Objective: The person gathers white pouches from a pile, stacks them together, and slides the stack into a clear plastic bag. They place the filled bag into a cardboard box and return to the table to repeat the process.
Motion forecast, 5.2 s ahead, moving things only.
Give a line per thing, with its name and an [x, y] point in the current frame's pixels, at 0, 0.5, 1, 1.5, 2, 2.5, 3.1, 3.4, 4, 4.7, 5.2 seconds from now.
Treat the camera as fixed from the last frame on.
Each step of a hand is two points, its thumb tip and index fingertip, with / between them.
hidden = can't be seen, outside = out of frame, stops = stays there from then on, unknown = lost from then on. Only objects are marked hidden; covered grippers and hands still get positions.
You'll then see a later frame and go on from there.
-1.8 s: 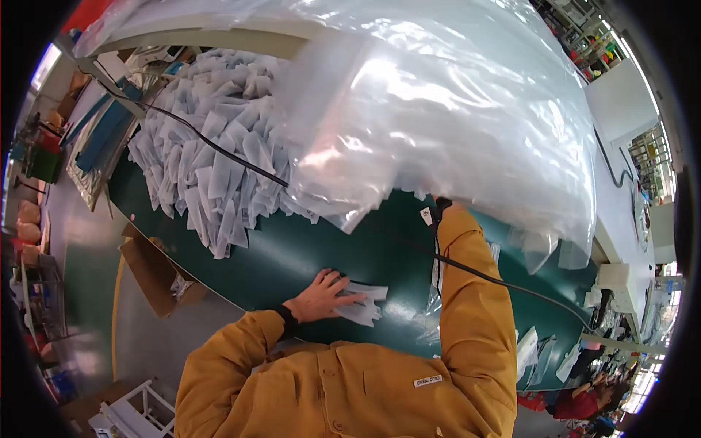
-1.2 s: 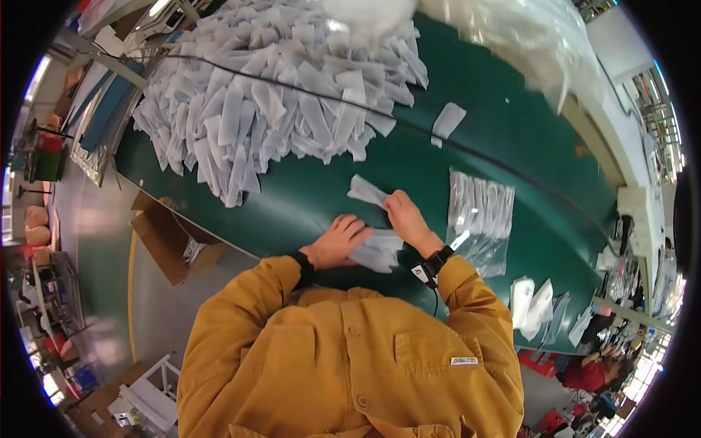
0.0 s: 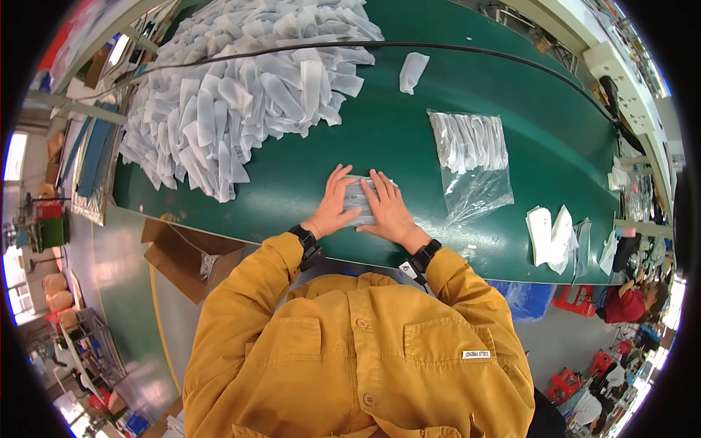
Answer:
clear plastic bag: [472, 164] [472, 164] [472, 164] [478, 158] [467, 149] [471, 164] stops
stack of white pouches: [359, 201] [356, 201] [437, 247] [471, 192] hidden hidden hidden hidden hidden hidden hidden
handful of white pouches: hidden hidden hidden hidden hidden [319, 92] [345, 145] stops
left hand: [359, 211]/[357, 182] [346, 186]/[351, 178] [426, 215]/[432, 201] [466, 203]/[467, 200] [466, 193]/[466, 186] [331, 99]/[323, 77] [347, 202]/[361, 178] [319, 213]/[310, 183] [343, 233]/[340, 220] [339, 232]/[341, 222] [345, 236]/[351, 216]
right hand: [360, 230]/[361, 182] [360, 222]/[357, 187] [436, 273]/[452, 239] [456, 211]/[483, 188] [463, 138]/[489, 123] [508, 218]/[514, 210] [373, 170]/[367, 158] [348, 180]/[344, 171] [374, 162]/[371, 155] [376, 215]/[375, 213] [375, 129]/[363, 122]

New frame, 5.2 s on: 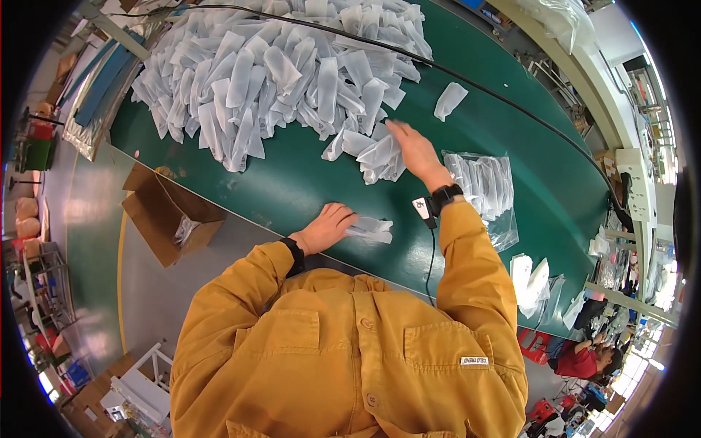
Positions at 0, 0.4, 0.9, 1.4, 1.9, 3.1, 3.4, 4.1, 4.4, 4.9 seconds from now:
stack of white pouches: [368, 229] [368, 233] [371, 227] [375, 227] [372, 231] [382, 232] [376, 228] [448, 278] [477, 280] [465, 215]
white pouch: hidden [367, 145] [367, 145] [367, 149] [372, 215] hidden hidden hidden hidden hidden
left hand: [344, 236]/[356, 218] [345, 239]/[356, 223] [348, 239]/[361, 223] [352, 238]/[364, 213] [351, 244]/[363, 219] [362, 248]/[378, 222] [374, 230]/[380, 213] [443, 246]/[452, 231] [459, 247]/[465, 239] [464, 234]/[464, 234]
right hand: [404, 143]/[396, 133] [394, 209]/[397, 202] [393, 181]/[389, 171] [383, 167]/[389, 157] [392, 222]/[389, 213] [402, 234]/[410, 216] [369, 249]/[383, 213] [433, 293]/[459, 277] [469, 294]/[480, 281] [464, 225]/[473, 208]

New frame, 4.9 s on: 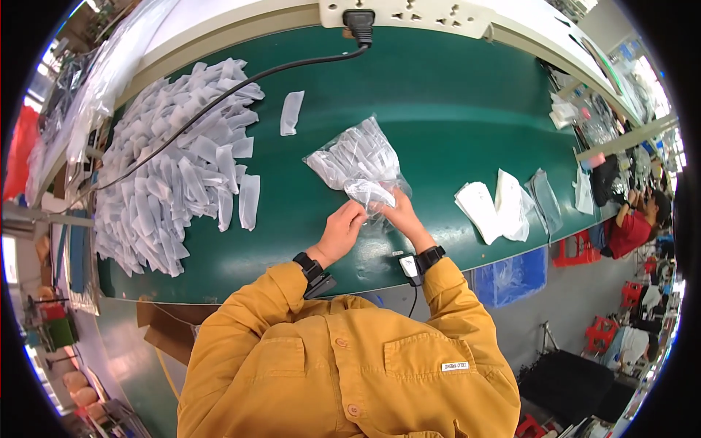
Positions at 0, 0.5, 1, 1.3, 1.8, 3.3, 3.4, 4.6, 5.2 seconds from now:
clear plastic bag: [359, 166] [348, 177] [337, 176] [334, 174] [335, 169] [317, 166] stops
stack of white pouches: hidden hidden hidden hidden hidden [269, 203] [274, 207] [268, 250] [276, 257]
left hand: [362, 216]/[362, 216] [358, 230]/[357, 230] [342, 234]/[340, 234] [345, 236]/[341, 230] [360, 219]/[372, 200] [261, 223]/[256, 207] [262, 225]/[260, 209] [262, 266]/[258, 256] [267, 273]/[261, 255]
right hand: [371, 206]/[377, 183] [324, 195]/[341, 164] [332, 198]/[347, 176] [333, 185]/[343, 178] [357, 170]/[362, 171] [345, 174]/[341, 168] [317, 166]/[309, 159] [283, 245]/[279, 238] [244, 162]/[225, 165]

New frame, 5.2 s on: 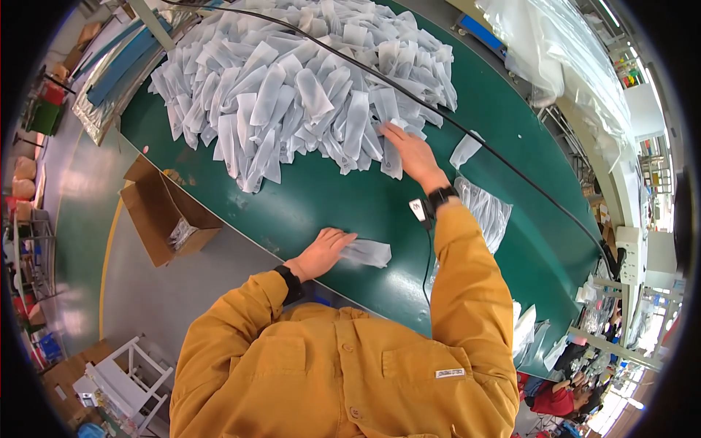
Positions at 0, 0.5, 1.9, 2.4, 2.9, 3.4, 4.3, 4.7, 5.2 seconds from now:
stack of white pouches: [365, 252] [365, 252] [371, 256] [368, 256] [369, 251] [371, 258] [371, 249] [391, 235] [395, 237]
white pouch: hidden hidden [348, 211] [351, 211] [365, 235] hidden hidden hidden hidden
left hand: [340, 257]/[354, 241] [340, 258]/[351, 239] [344, 268]/[360, 238] [342, 269]/[357, 241] [344, 265]/[359, 240] [345, 271]/[361, 238] [345, 262]/[365, 234] [369, 268]/[376, 239] [395, 233]/[409, 222]
right hand: [405, 149]/[387, 134] [392, 210]/[394, 201] [368, 209]/[365, 192] [380, 216]/[381, 214] [392, 230]/[383, 227] [380, 129]/[375, 119] [392, 246]/[391, 237] [375, 264]/[398, 251] [369, 257]/[407, 241]

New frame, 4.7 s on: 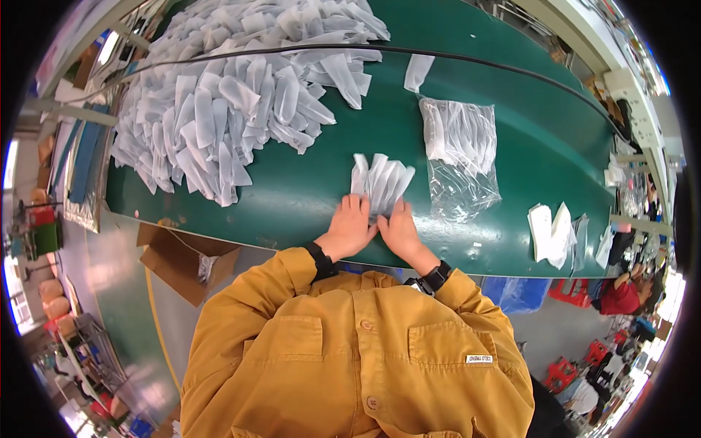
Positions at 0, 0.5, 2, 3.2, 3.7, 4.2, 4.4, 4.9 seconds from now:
stack of white pouches: [380, 186] [382, 186] [450, 188] hidden hidden hidden hidden hidden
stack of white pouches: hidden hidden hidden hidden [339, 157] [314, 200] [306, 206] [314, 223]
white pouch: [417, 71] [417, 71] [417, 71] [417, 71] [383, 109] [356, 177] [345, 174] [333, 177]
left hand: [372, 227]/[367, 196] [379, 182]/[388, 166] [465, 216]/[487, 200] [367, 113]/[363, 98] [346, 179]/[342, 160] [298, 192]/[294, 191] [281, 196]/[276, 189] [298, 224]/[300, 216]
right hand: [377, 220]/[395, 198] [368, 215]/[396, 185] [435, 218]/[460, 196] [470, 107]/[472, 101] [383, 116]/[381, 105] [349, 161]/[347, 151] [338, 161]/[338, 146] [349, 197]/[356, 181]

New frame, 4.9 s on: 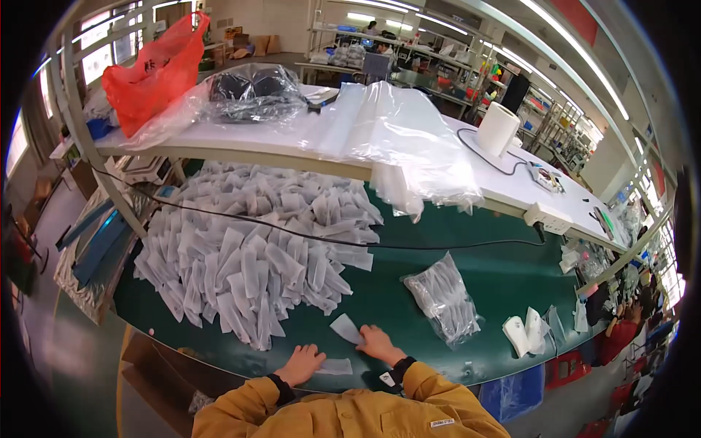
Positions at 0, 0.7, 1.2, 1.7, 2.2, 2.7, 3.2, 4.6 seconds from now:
stack of white pouches: [332, 367] [337, 358] [337, 354] [344, 357] [346, 358] [347, 351] [350, 352] [440, 329]
left hand: [317, 368]/[320, 361] [325, 366]/[329, 358] [329, 362]/[332, 349] [333, 367]/[337, 346] [334, 371]/[340, 348] [337, 364]/[342, 334] [342, 370]/[350, 339] [433, 332]/[430, 331]
right hand: [359, 346]/[364, 333] [326, 306]/[328, 296] [344, 345]/[340, 336] [329, 293]/[336, 288] [323, 293]/[329, 285] [353, 334]/[353, 325] [354, 374]/[354, 339] [440, 344]/[450, 330]

